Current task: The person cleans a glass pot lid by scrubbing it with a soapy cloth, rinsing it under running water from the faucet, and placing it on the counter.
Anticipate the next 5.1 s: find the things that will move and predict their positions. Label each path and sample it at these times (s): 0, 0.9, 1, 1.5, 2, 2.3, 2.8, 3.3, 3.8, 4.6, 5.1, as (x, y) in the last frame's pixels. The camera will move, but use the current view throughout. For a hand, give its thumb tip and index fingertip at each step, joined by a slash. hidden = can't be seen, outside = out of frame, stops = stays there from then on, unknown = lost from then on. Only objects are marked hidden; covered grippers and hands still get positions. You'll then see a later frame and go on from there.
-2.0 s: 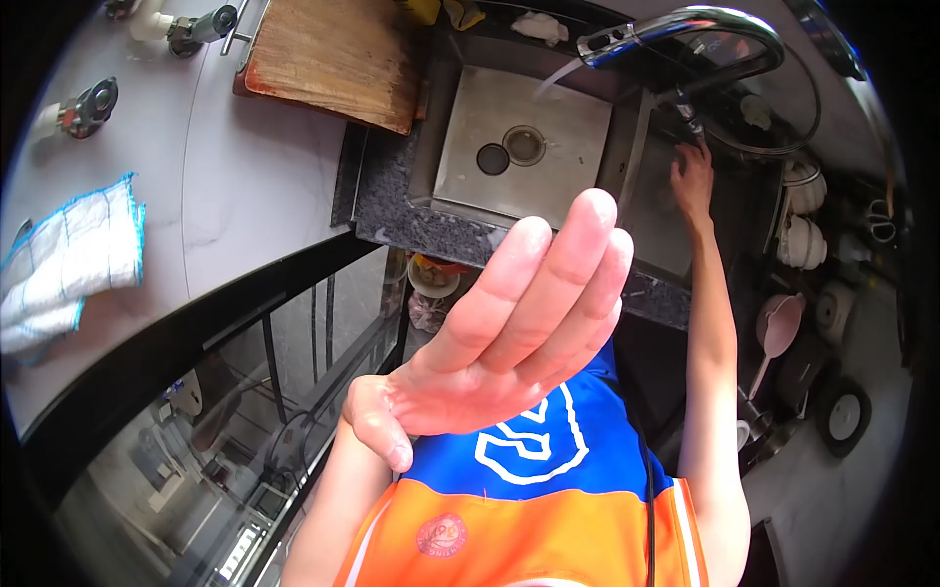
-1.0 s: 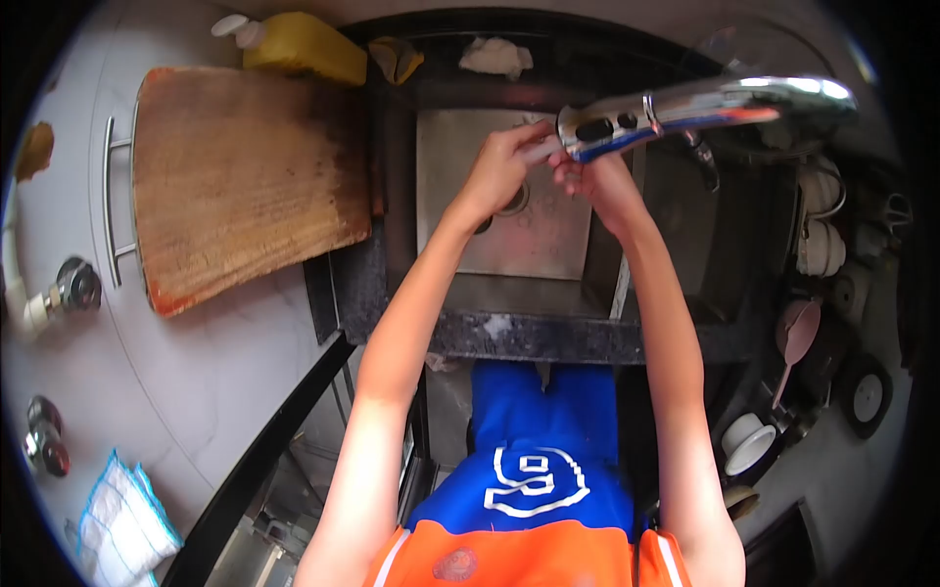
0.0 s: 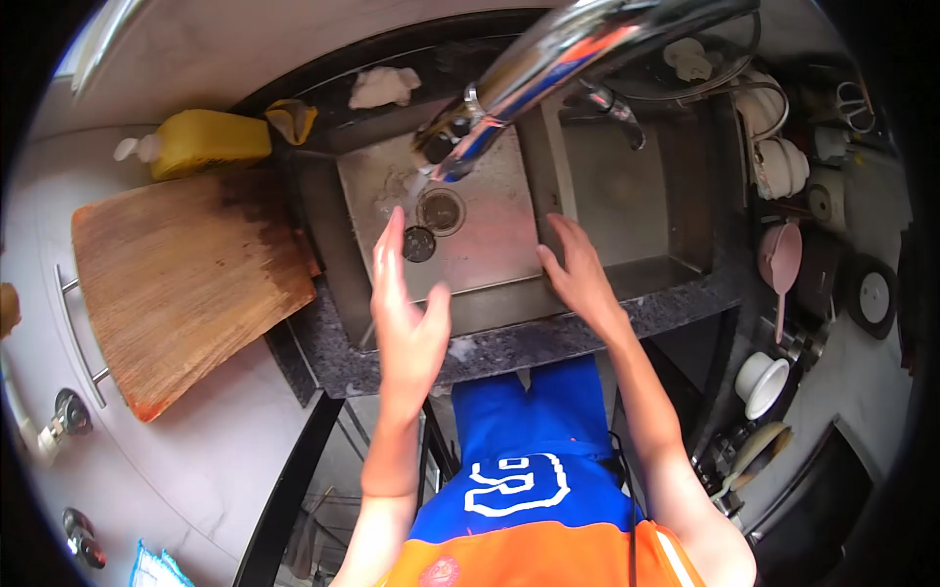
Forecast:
glass pot lid: (679, 44) (679, 44) (679, 44) (679, 44) (679, 44) (679, 44) (674, 37) (794, 65) (755, 307) (433, 234) (426, 235)
chrome faucet handle: (630, 126) (630, 126) (630, 126) (630, 126) (630, 126) (630, 118) (623, 111) (623, 111) (623, 111) (623, 111) (608, 110)
left hand: (434, 290)/(402, 214) (630, 585)/(685, 571) (652, 574)/(726, 542) (410, 172)/(430, 156) (430, 198)/(407, 160) (534, 245)/(521, 195) (598, 240)/(588, 200) (758, 229)/(726, 182) (708, 364)/(691, 283) (385, 296)/(361, 246) (385, 279)/(369, 236)
right hand: (545, 249)/(554, 217) (626, 249)/(630, 227) (649, 217)/(644, 205) (537, 145)/(508, 152) (650, 154)/(634, 172) (641, 126)/(635, 145) (676, 56)/(661, 60) (801, 103)/(784, 85) (725, 295)/(735, 271) (512, 221)/(506, 212) (606, 140)/(616, 117)

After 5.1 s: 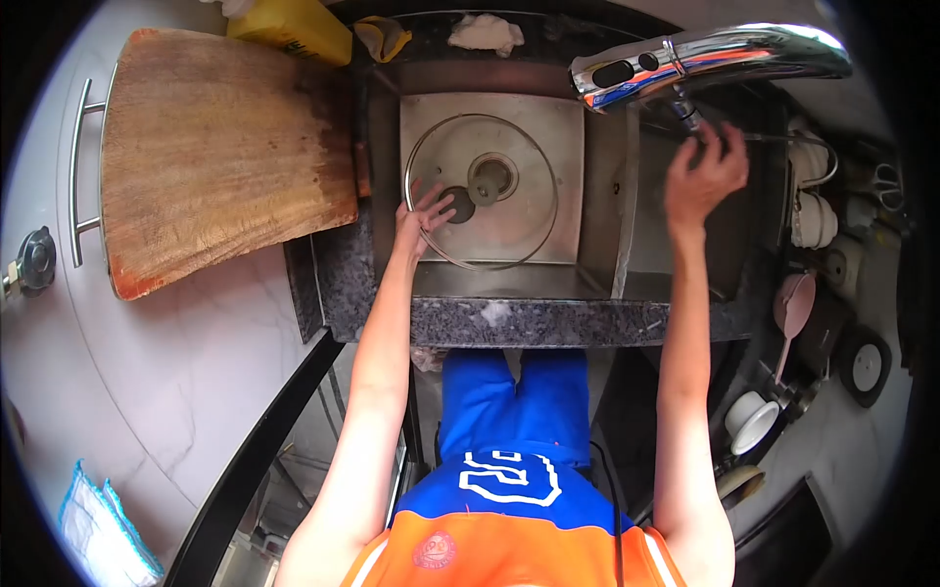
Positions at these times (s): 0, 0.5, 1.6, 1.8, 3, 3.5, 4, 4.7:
glass pot lid: (482, 191) (491, 184) (485, 174) stops
steel wool scrubber: (562, 29) (562, 29) (458, 146) (471, 134) (524, 205) (509, 204) (500, 226) (448, 151)
left hand: (429, 225)/(420, 179) (431, 187)/(436, 177) (424, 180)/(428, 175) (418, 178)/(428, 176) (425, 183)/(428, 185) (424, 179)/(429, 183) stops
right hand: (697, 140)/(710, 123) (695, 140)/(696, 121) (456, 147)/(458, 142) (457, 149)/(456, 144) (528, 210)/(522, 197) (516, 215)/(510, 205) (506, 235)/(499, 226) (445, 166)/(441, 154)

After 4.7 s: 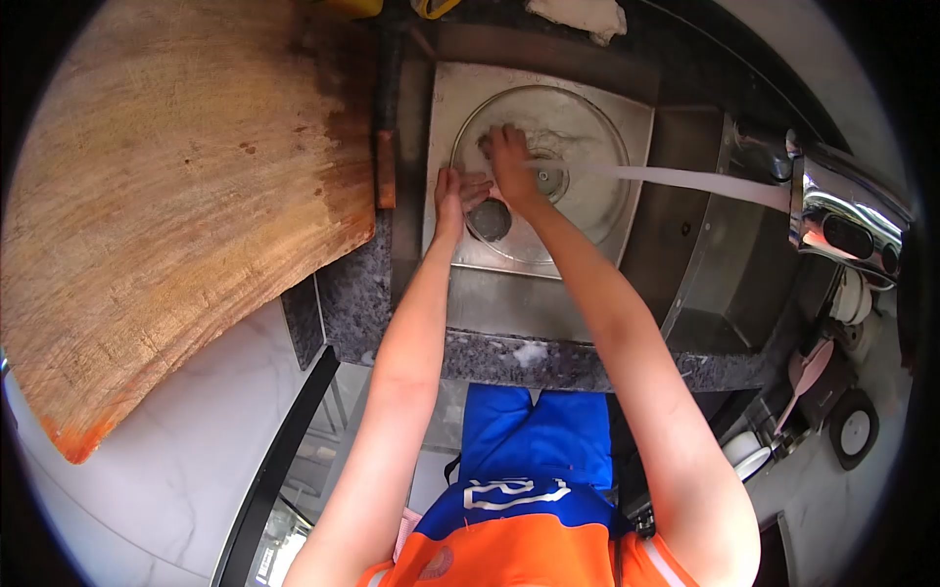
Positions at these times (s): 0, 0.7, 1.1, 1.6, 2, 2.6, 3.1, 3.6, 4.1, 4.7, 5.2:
glass pot lid: (540, 173) (532, 175) (564, 237) (556, 201) (529, 168) (527, 168) (525, 169) (529, 171) (529, 169) (531, 159) (534, 162)
steel wool scrubber: (493, 142) (604, 209) (643, 223) (629, 260) (611, 168) (518, 99) (552, 104) (598, 146) (563, 218) (484, 151) (462, 181)
left hand: (452, 168)/(462, 166) (468, 185)/(465, 179) (566, 267)/(575, 239) (472, 209)/(477, 223) (442, 191)/(461, 199) (477, 189)/(456, 195) (471, 184)/(458, 191) (470, 186)/(459, 195) (467, 184)/(460, 198) (439, 187)/(472, 206) (451, 184)/(473, 195)
right hand: (486, 159)/(484, 144) (610, 177)/(587, 180) (628, 166)/(599, 177) (644, 224)/(620, 229) (599, 167)/(603, 160) (520, 105)/(513, 88) (568, 106)/(558, 90) (601, 154)/(603, 143) (565, 236)/(561, 227) (487, 167)/(482, 149) (472, 190)/(460, 179)

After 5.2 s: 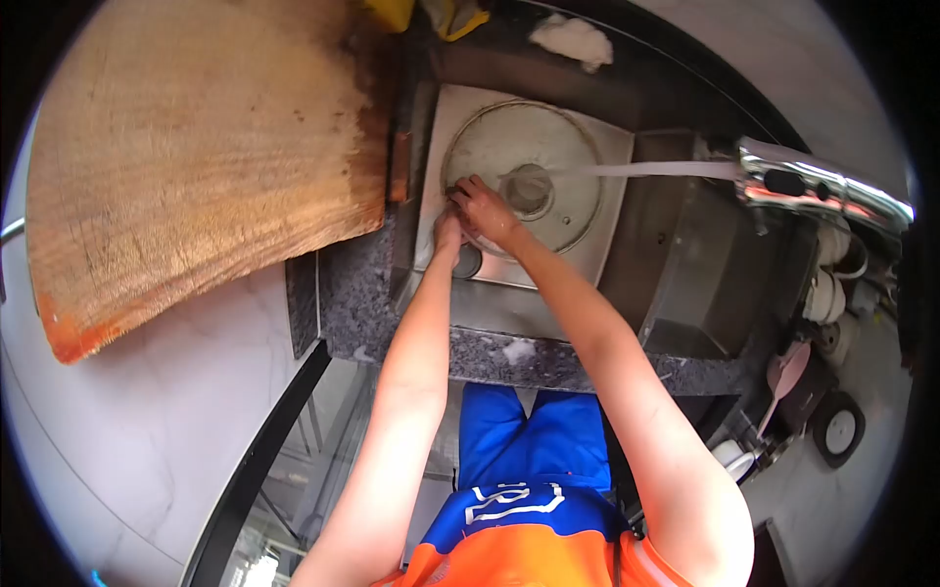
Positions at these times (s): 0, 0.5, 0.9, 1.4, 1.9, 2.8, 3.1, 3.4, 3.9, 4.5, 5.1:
glass pot lid: (523, 179) (527, 187) (540, 199) (572, 239) (647, 348) (674, 306) (673, 297) (658, 300) (640, 289) (638, 293) (633, 312)
steel wool scrubber: (458, 192) (632, 57) (632, 57) hidden hidden hidden hidden hidden hidden hidden hidden
chrome faucet handle: (759, 222) (759, 222) (751, 174) (752, 190) stops
left hand: (446, 197)/(466, 208) (449, 192)/(461, 216) (476, 189)/(476, 220) (591, 259)/(569, 286) (679, 400)/(670, 404) (589, 285)/(584, 290) (596, 288)/(593, 295) (583, 298)/(580, 307) (565, 293)/(558, 289) (568, 258)/(561, 258) (568, 278)/(563, 263)
right hand: (467, 202)/(456, 191) (634, 96)/(640, 80) (760, 192)/(763, 185) (733, 249)/(715, 238) (690, 354)/(669, 282) (723, 349)/(711, 302) (718, 320)/(706, 294) (713, 310)/(701, 299) (703, 295)/(688, 287) (704, 285)/(694, 276) (698, 262)/(687, 262)

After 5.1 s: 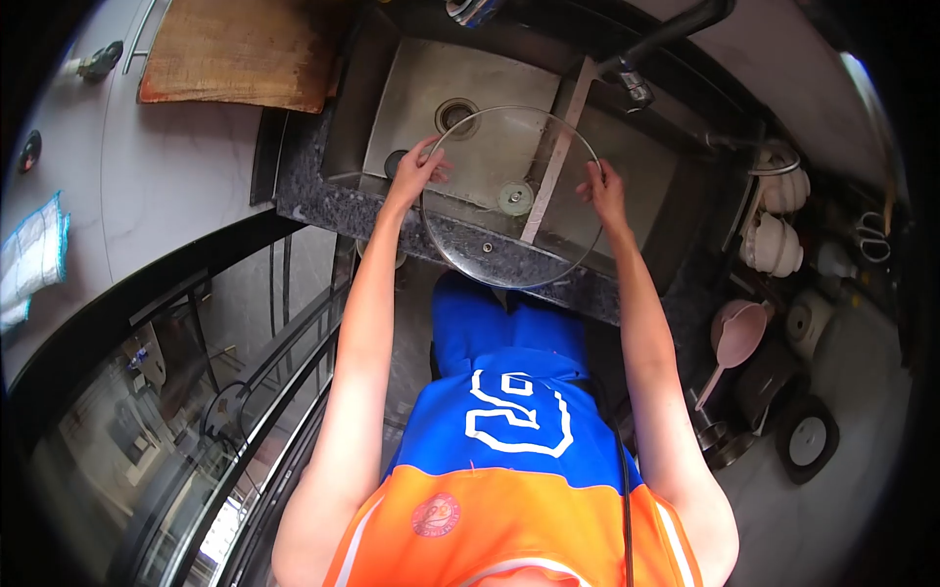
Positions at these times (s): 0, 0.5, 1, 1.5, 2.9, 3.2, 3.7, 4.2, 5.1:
white cleaning cloth: outside outside outside outside (513, 182) (501, 185) (540, 176) (546, 169) (466, 185)
left hand: (440, 150)/(444, 145) (432, 184)/(434, 178) (450, 151)/(454, 155) (446, 131)/(454, 156) (436, 182)/(464, 136) (439, 177)/(464, 134) (435, 184)/(464, 137) (436, 184)/(465, 137) (441, 179)/(464, 138)
right hand: (588, 163)/(584, 168) (562, 156)/(572, 157) (561, 146)/(578, 146) (563, 121)/(580, 112) (488, 196)/(496, 191) (460, 192)/(468, 189) (525, 181)/(536, 158) (530, 178)/(538, 153) (460, 202)/(465, 178)

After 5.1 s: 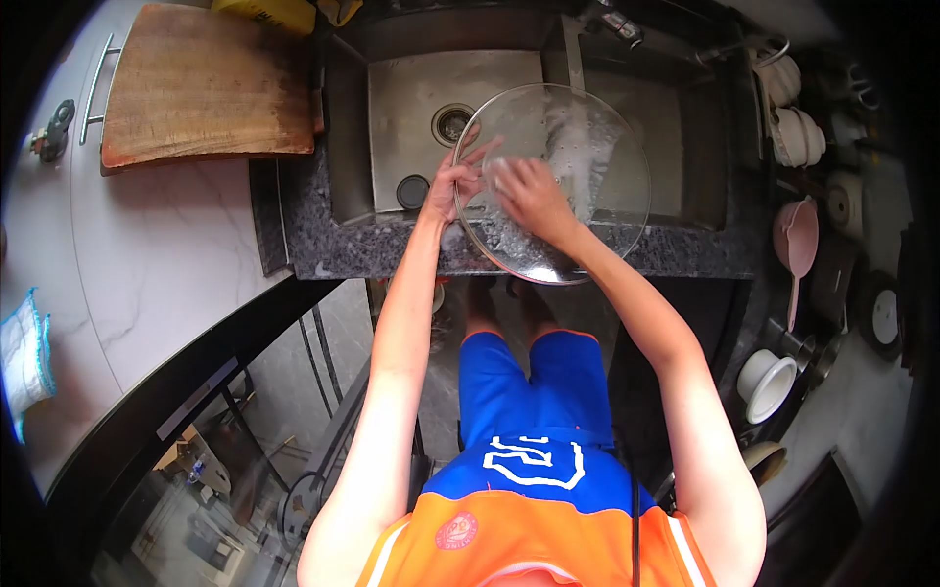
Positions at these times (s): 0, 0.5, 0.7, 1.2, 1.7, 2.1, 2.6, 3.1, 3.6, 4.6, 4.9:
white cleaning cloth: (501, 175) (482, 164) (502, 134) (485, 160) (476, 171) (476, 221) (479, 218) (492, 235) (528, 251) (571, 244) (588, 205)
left hand: (472, 177)/(478, 129) (465, 148)/(477, 127) (460, 142)/(482, 129) (455, 140)/(479, 127) (454, 140)/(479, 128) (454, 138)/(477, 125) (452, 136)/(476, 124) (458, 140)/(473, 124) (463, 144)/(473, 127) (480, 158)/(476, 128) (484, 164)/(477, 130)
right hand: (500, 196)/(497, 167) (479, 185)/(475, 156) (490, 153)/(494, 122) (480, 177)/(477, 146) (480, 191)/(467, 165) (478, 228)/(466, 199) (487, 231)/(473, 208) (498, 247)/(485, 230) (537, 263)/(521, 250) (582, 265)/(566, 251) (588, 223)/(578, 201)

